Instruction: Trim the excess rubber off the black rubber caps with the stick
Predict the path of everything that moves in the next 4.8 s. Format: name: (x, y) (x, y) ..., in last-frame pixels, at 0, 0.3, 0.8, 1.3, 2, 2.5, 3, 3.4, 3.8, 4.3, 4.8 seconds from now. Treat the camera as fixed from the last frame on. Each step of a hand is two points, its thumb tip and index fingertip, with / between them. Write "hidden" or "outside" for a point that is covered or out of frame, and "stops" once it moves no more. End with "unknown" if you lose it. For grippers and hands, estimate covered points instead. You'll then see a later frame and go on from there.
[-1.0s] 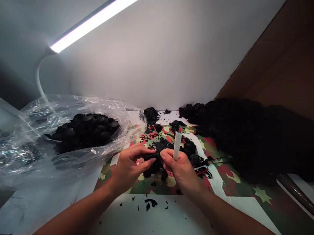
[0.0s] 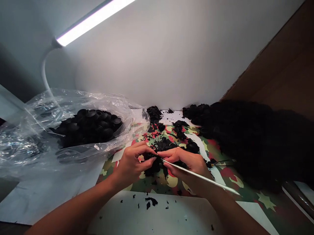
white flat stick: (201, 177) (200, 173) (199, 171) (200, 159) (169, 168) (172, 167) (152, 185) (171, 199) (204, 166) (174, 156) (206, 168)
black rubber cap: (150, 157) (150, 157) (150, 157) (155, 153) (156, 159) (156, 160) (151, 159) (152, 163) (142, 173) (149, 158) (149, 157)
long black rubber scrap: hidden hidden hidden hidden hidden hidden hidden hidden (162, 191) (171, 201) (171, 201)
left hand: (154, 156)/(156, 157) (153, 156)/(156, 158) (154, 156)/(156, 158) (152, 156)/(159, 151) (157, 165)/(162, 146) (159, 169)/(161, 159) (152, 166)/(154, 162) (153, 169)/(155, 169) (148, 188)/(147, 180) (153, 165)/(151, 158) (152, 163)/(152, 160)
right hand: (166, 163)/(168, 169) (165, 161)/(167, 167) (165, 159)/(167, 168) (169, 152)/(173, 161) (160, 154)/(163, 163) (161, 154)/(161, 162) (158, 160)/(158, 167) (158, 165)/(165, 178) (170, 166)/(176, 176) (164, 152)/(161, 155) (170, 155)/(168, 156)

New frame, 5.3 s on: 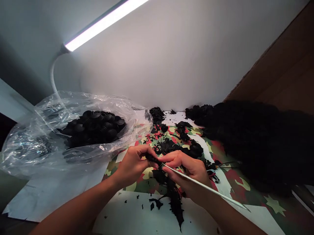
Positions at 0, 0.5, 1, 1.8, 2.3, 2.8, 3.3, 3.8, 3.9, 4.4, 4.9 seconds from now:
white flat stick: (205, 187) (203, 187) (200, 194) (204, 164) (200, 179) (206, 192) (206, 185) (203, 173) (201, 175) stops
left hand: (153, 164)/(157, 162) (160, 165)/(157, 164) (159, 166)/(157, 166) (160, 167)/(157, 163) (160, 162)/(157, 154) (158, 158)/(157, 154) (160, 159)/(159, 157) (156, 159)/(157, 158) stops
right hand: (165, 167)/(169, 173) (166, 164)/(169, 172) (165, 166)/(163, 173) (172, 150)/(176, 158) (170, 153)/(167, 167) (165, 157)/(168, 175) (165, 155)/(165, 170) (171, 157)/(166, 152) (168, 161)/(169, 163) (168, 164)/(170, 169) (168, 164)/(167, 168)

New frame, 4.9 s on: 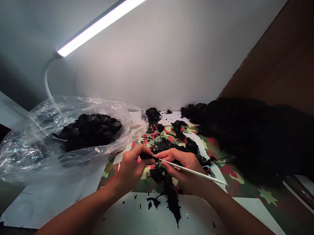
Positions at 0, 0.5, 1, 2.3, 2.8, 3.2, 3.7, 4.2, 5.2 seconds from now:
white flat stick: (193, 172) (189, 157) (195, 152) (216, 140) (214, 140) (193, 150) (192, 155) (182, 172) (165, 167)
black rubber cap: (148, 157) (150, 160) (133, 142) hidden hidden hidden hidden hidden hidden
black rubber cap: hidden hidden hidden (153, 115) (171, 163) (158, 149) (156, 150) (154, 152) (158, 153)
left hand: (151, 160)/(151, 159) (157, 164)/(150, 160) (138, 145)/(144, 140) (158, 123)/(160, 121) (173, 169)/(178, 162) (157, 150)/(149, 155) (158, 153)/(146, 149) (159, 154)/(151, 146) (159, 155)/(158, 150)
right hand: (163, 162)/(162, 166) (165, 152)/(166, 156) (172, 144)/(176, 151) (196, 127)/(196, 132) (193, 128)/(194, 135) (171, 145)/(170, 148) (168, 148)/(169, 155) (163, 153)/(160, 155) (162, 153)/(161, 153)

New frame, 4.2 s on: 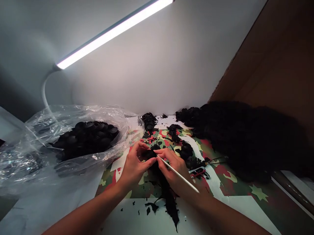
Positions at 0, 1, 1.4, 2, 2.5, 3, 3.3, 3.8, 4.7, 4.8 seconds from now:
white flat stick: (178, 174) (161, 170) (158, 188) (178, 202) (179, 163) (184, 154) (183, 160) (179, 160) (188, 173) (187, 174)
black rubber cap: (151, 155) (154, 156) (153, 163) (147, 158) (150, 158) (153, 158) (153, 160) (153, 158) (151, 155) (151, 155)
left hand: (156, 157)/(148, 150) (156, 158)/(154, 153) (153, 170)/(158, 168) (146, 153)/(148, 156) (155, 165)/(154, 152) (157, 165)/(154, 155) (156, 165)/(154, 158) (157, 163)/(156, 154) (154, 159)/(151, 151) (154, 159)/(151, 152)
right hand: (159, 157)/(156, 158) (159, 156)/(158, 157) (154, 164)/(159, 170) (162, 167)/(169, 179) (159, 154)/(162, 163) (159, 155)/(163, 165) (160, 153)/(162, 168) (163, 151)/(162, 164) (161, 159)/(162, 165) (160, 160)/(159, 165)

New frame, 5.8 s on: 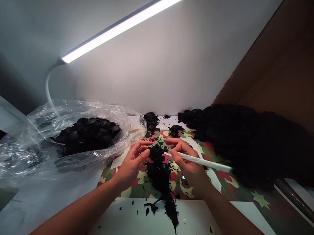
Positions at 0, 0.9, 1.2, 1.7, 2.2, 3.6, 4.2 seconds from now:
white flat stick: (199, 161) (192, 174) (186, 182) (186, 155) (193, 170) (184, 170) (192, 155)
left hand: (150, 149)/(152, 145) (154, 155)/(151, 145) (154, 156)/(150, 151) (154, 160)/(152, 145) (156, 161)/(154, 149) (157, 163)/(156, 149) (155, 162)/(153, 153)
right hand: (172, 149)/(176, 159) (164, 160)/(166, 168) (160, 162)/(160, 167) (171, 150)/(175, 157) (164, 159)/(168, 168) (167, 154)/(162, 155) (177, 146)/(180, 156)

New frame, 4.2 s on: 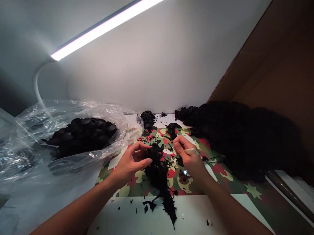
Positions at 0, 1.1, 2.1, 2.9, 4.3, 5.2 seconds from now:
white flat stick: (189, 151) (194, 168) (186, 148) (166, 190) (162, 189) (171, 183)
small metal snips: hidden (192, 174) (174, 151) (155, 166) (154, 163) (156, 163)
left hand: (153, 160)/(151, 152) (151, 166)/(152, 150) (150, 161)/(151, 147) (153, 169)/(153, 152) (154, 167)/(151, 150) (152, 164)/(150, 152)
right hand: (174, 144)/(177, 153) (195, 172)/(200, 175) (175, 150)/(179, 155) (163, 168)/(154, 167) (160, 165)/(154, 168) (161, 165)/(159, 170)

